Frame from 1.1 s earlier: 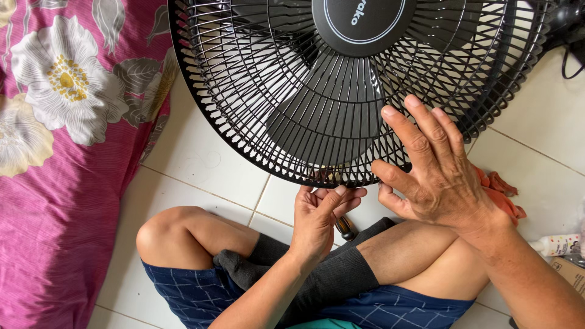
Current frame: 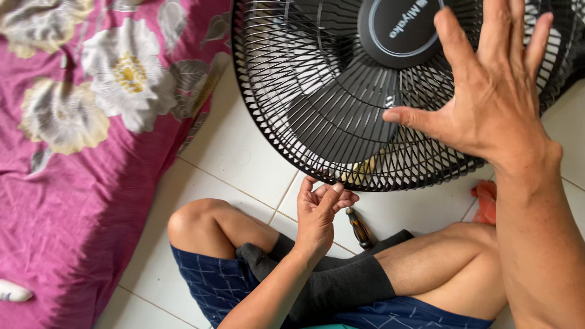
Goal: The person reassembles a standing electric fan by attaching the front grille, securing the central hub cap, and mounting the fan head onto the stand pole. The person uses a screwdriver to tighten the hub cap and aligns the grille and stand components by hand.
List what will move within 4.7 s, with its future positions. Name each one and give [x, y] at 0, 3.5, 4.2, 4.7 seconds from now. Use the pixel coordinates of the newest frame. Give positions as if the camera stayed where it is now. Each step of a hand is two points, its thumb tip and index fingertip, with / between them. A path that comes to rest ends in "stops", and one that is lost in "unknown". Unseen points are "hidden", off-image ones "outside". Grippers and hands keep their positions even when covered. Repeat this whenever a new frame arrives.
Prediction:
black wire front fan grille: [400, 32] [379, 24] [371, 28] [378, 29]
black fan head with blades and rear grille: [384, 50] [375, 47] [364, 48] [370, 55]
left hand: [339, 184]/[332, 173] [318, 176]/[315, 177] [306, 166]/[304, 167] [314, 167]/[312, 168]
right hand: [385, 124]/[439, 15] outside outside [360, 62]/outside

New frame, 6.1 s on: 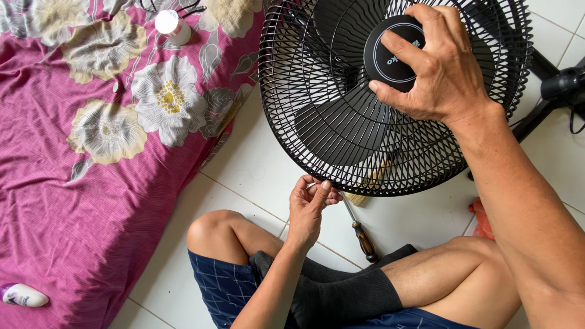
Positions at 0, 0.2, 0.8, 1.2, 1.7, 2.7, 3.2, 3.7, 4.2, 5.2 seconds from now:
black wire front fan grille: [395, 59] [396, 59] [396, 56] [392, 60] [376, 48] [397, 53] [398, 50] [399, 52] [409, 51] [412, 56]
round black Miyako hub cap: [399, 52] [398, 54] [398, 45] [437, 115] [414, 216] [399, 209] stops
black fan head with blades and rear grille: [379, 71] [381, 73] [383, 69] [382, 72] [369, 62] [386, 64] stops
left hand: [326, 183]/[325, 182] [324, 180]/[321, 182] [331, 172]/[322, 181] [331, 172]/[323, 178] [323, 163]/[314, 170] [335, 172]/[328, 170] [329, 179]/[324, 180] [325, 180]/[325, 177] stops
right hand: [373, 87]/[391, 43] [373, 87]/[392, 43] [363, 76]/[397, 19] [438, 144]/[440, 88] [442, 222]/[407, 196] [324, 130]/[342, 73] [324, 133]/[346, 59] [326, 130]/[351, 57] [338, 134]/[362, 61] [335, 142]/[358, 67]

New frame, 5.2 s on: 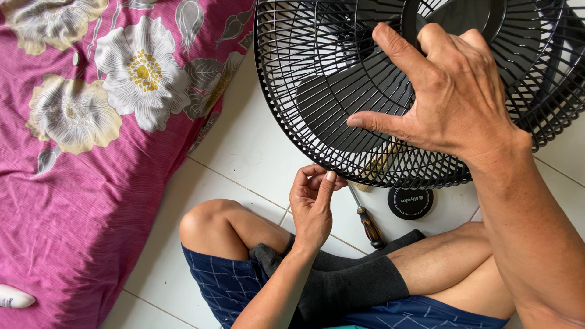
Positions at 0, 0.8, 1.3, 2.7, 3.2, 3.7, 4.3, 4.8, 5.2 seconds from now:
black wire front fan grille: [453, 15] [453, 18] [443, 18] [439, 34] [434, 32] [441, 26] [461, 31] [484, 37] [480, 55]
black fan head with blades and rear grille: [409, 32] [409, 32] [402, 33] [409, 44] [400, 40] [399, 38] [407, 35] [408, 38] [381, 57]
left hand: [332, 174]/[331, 169] [333, 173]/[332, 168] [333, 173]/[332, 169] [346, 182]/[338, 173] [344, 181]/[336, 173] [339, 181]/[333, 171] [333, 180]/[330, 173] [330, 181]/[331, 175] [323, 184]/[326, 177]
right hand: [353, 135]/[381, 33] [348, 136]/[378, 36] [350, 135]/[375, 33] [362, 127]/[387, 30] [371, 122]/[389, 28] [372, 125]/[398, 28] [378, 133]/[406, 26] [376, 144]/[413, 36] [370, 165]/[397, 68]

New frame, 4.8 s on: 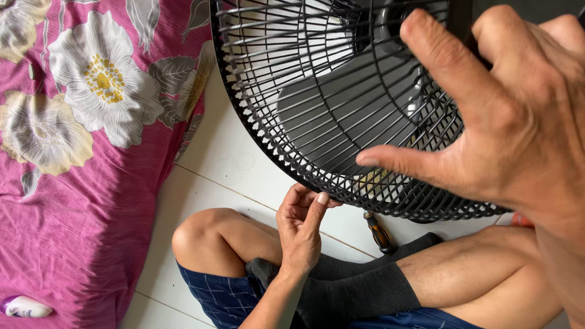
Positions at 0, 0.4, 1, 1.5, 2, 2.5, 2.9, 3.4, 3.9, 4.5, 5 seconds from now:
black wire front fan grille: [503, 23] [496, 44] [467, 45] [447, 37] [414, 11] [420, 10] [422, 9] [423, 14] [433, 2] [457, 12] [454, 14]
black fan head with blades and rear grille: [402, 23] [372, 47] [373, 37] [374, 40] [398, 22] [402, 16] [401, 21] [394, 41] [389, 39] [398, 38] [394, 39]
right hand: [371, 172]/[409, 32] [366, 194]/[391, 75] [348, 192]/[363, 87] [332, 184]/[342, 79] [324, 169]/[335, 65] [339, 163]/[349, 59] [345, 160]/[354, 51] [350, 128]/[374, 13] [358, 120]/[385, 4] [353, 153]/[381, 29] [355, 152]/[379, 25]

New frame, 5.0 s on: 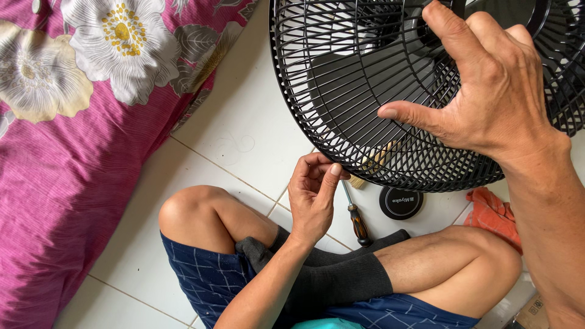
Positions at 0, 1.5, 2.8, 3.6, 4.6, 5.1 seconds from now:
black wire front fan grille: [494, 14] [470, 17] [469, 22] [468, 25] [454, 33] [452, 27]
left hand: [337, 167]/[335, 160] [351, 175]/[339, 162] [345, 173]/[343, 166] [347, 167]/[343, 161] [355, 149]/[333, 155] [355, 144]/[332, 152]
right hand: [384, 125]/[430, 13] [380, 119]/[419, 19] [385, 124]/[412, 35] [387, 117]/[417, 26] [358, 125]/[409, 34] [362, 117]/[402, 26]

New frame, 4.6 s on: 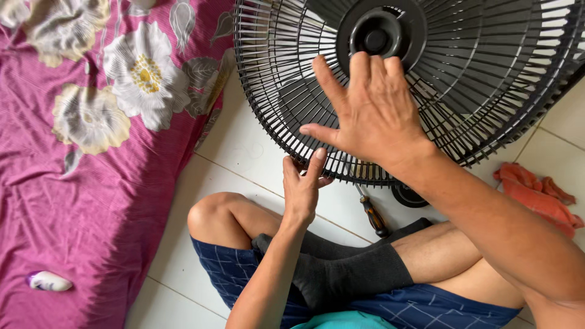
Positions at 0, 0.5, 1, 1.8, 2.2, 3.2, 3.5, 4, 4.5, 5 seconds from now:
black wire front fan grille: [381, 33] [382, 26] [366, 20] [362, 21] [346, 24] [333, 28] [337, 27] [328, 32] [334, 34] [341, 40]
black fan head with blades and rear grille: [376, 39] [377, 32] [365, 30] [368, 31] [355, 33] [346, 33] [350, 33] [342, 36] [346, 38] [347, 41]
left hand: [320, 149]/[310, 155] [319, 145]/[309, 153] [305, 137]/[295, 152] [301, 133]/[293, 150] [294, 136]/[289, 149] [287, 126]/[273, 132] [286, 126]/[272, 130] [328, 146]/[285, 152] [364, 157]/[317, 148] [371, 168]/[315, 155]
right hand: [303, 132]/[319, 51] [306, 124]/[324, 40] [390, 109]/[442, 62] [427, 165]/[423, 133] [488, 149]/[452, 129] [462, 130]/[436, 113] [453, 138]/[440, 114] [412, 154]/[411, 126] [407, 158]/[405, 137] [436, 159]/[428, 135]

